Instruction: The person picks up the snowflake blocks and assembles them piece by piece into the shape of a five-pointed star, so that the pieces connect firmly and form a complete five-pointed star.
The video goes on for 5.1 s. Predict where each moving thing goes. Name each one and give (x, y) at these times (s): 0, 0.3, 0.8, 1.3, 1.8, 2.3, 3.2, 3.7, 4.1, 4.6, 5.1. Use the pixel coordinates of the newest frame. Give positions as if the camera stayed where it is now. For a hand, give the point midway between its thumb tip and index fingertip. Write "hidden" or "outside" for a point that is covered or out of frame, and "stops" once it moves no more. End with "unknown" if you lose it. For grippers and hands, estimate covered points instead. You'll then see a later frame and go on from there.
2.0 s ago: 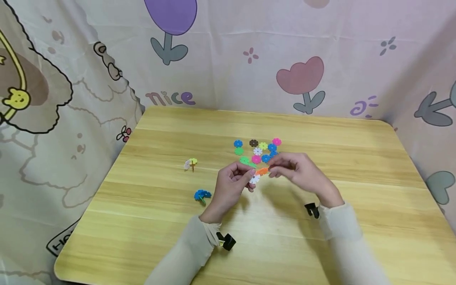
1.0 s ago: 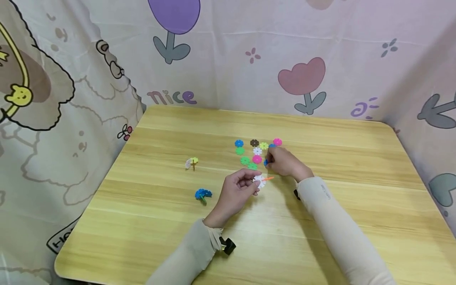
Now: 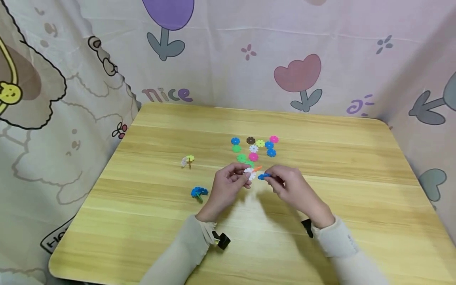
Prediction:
white snowflake block: (250, 174) (249, 175) (250, 176) (251, 176) (252, 175) (225, 162) (218, 165) (218, 161) stops
orange snowflake block: (257, 169) (257, 170) (257, 172) (257, 172) (258, 172) (232, 166) (222, 168) stops
blue snowflake block: (263, 177) (259, 176) (259, 177) (259, 177) (259, 177) (227, 171) (216, 170) (214, 167) stops
left hand: (247, 173) (246, 173) (247, 175) (247, 175) (248, 174) (223, 158) (212, 161) (216, 157) (253, 186) (256, 192) (254, 190)
right hand: (262, 182) (257, 182) (256, 182) (256, 182) (256, 182) (259, 176) (265, 173) (265, 172) (272, 156) (266, 155) (265, 158)

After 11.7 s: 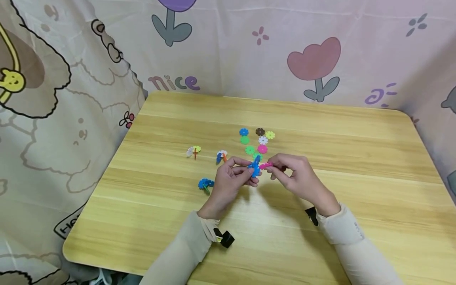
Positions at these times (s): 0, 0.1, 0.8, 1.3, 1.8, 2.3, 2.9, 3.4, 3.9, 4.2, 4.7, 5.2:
blue snowflake block: (255, 170) (255, 170) (256, 174) (254, 174) (259, 192) (254, 196) (253, 192) stops
blue snowflake block: (258, 160) (258, 160) (261, 166) (258, 166) (265, 185) (262, 193) stops
pink snowflake block: (266, 165) (265, 166) (266, 172) (263, 171) (269, 192) (262, 199) (259, 197) stops
yellow snowflake block: (270, 135) (270, 135) (270, 135) (270, 135) (270, 135) (270, 135) (271, 137) (264, 155) (257, 179) (258, 179) (257, 177) (254, 171)
pink snowflake block: (262, 149) (262, 149) (262, 149) (262, 149) (262, 149) (262, 149) (262, 149) (262, 149) (262, 149) (262, 149) (264, 148) (270, 153)
left hand: (248, 168) (248, 168) (251, 171) (249, 169) (256, 188) (253, 189) (252, 186) (249, 174) (249, 176) (251, 177) (251, 177) (249, 169)
right hand: (264, 172) (264, 172) (262, 176) (258, 176) (271, 158) (269, 135) (269, 137) (262, 160) (259, 172) (263, 151) (261, 150) (264, 158)

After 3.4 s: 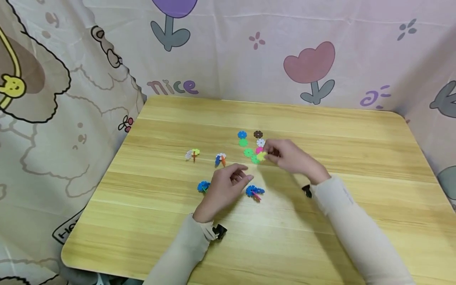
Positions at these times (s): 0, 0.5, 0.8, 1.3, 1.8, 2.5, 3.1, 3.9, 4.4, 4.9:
yellow snowflake block: (261, 156) (256, 179) (257, 179) (256, 177) (253, 171) (250, 170) (251, 175) (250, 171) stops
pink snowflake block: (259, 150) (259, 150) (259, 150) (262, 149) (268, 154) (257, 163) (256, 167) (253, 165) (251, 163) (249, 161)
left hand: (247, 176) (247, 178) (249, 178) (250, 178) (247, 170) (242, 168) (243, 171) (243, 170) stops
right hand: (260, 162) (257, 173) (261, 153) (259, 152) (262, 159) (253, 166) (252, 171) (260, 155) (251, 160) (257, 162)

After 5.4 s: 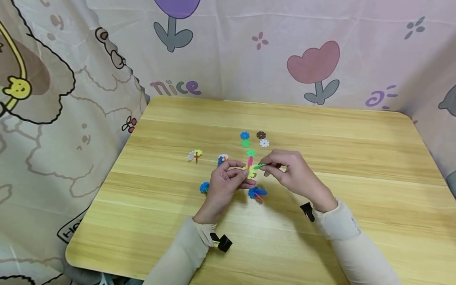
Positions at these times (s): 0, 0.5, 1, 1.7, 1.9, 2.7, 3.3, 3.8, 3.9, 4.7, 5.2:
yellow snowflake block: (251, 172) (251, 173) (253, 174) (249, 177) (250, 177) (241, 174) (242, 178) (240, 177) (240, 177) (235, 170) (237, 170)
pink snowflake block: (250, 162) (252, 163) (253, 165) (251, 169) (252, 168) (249, 168) (250, 178) (247, 176) (247, 175) (243, 167) (244, 167)
green snowflake block: (259, 166) (260, 167) (261, 169) (257, 174) (258, 175) (248, 177) (243, 185) (240, 183) (239, 183) (240, 174) (243, 174)
green snowflake block: (251, 153) (251, 153) (251, 153) (251, 153) (251, 153) (251, 153) (249, 151) (251, 154) (254, 150) (255, 163) (255, 163)
left hand: (243, 170) (243, 171) (244, 172) (243, 173) (243, 173) (237, 167) (240, 169) (238, 167) (238, 167) (230, 162) (232, 163)

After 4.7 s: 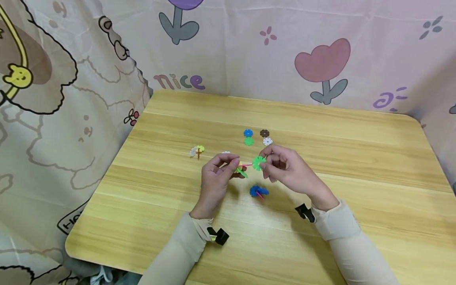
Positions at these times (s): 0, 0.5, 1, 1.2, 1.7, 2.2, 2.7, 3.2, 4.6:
yellow snowflake block: (239, 169) (241, 169) (240, 169) (242, 173) (248, 172) (244, 170) (243, 170) (239, 155) (237, 147)
pink snowflake block: (247, 166) (248, 166) (250, 165) (252, 171) (256, 168) (252, 168) (251, 168) (248, 159) (242, 157)
green snowflake block: (244, 173) (247, 174) (253, 174) (253, 181) (258, 176) (251, 177) (251, 176) (245, 164) (236, 157)
green snowflake block: (259, 163) (260, 163) (261, 163) (262, 167) (265, 164) (262, 167) (260, 166) (258, 160) (249, 164)
left hand: (234, 160) (235, 162) (244, 167) (246, 172) (246, 168) (237, 167) (237, 168) (234, 161) (241, 167)

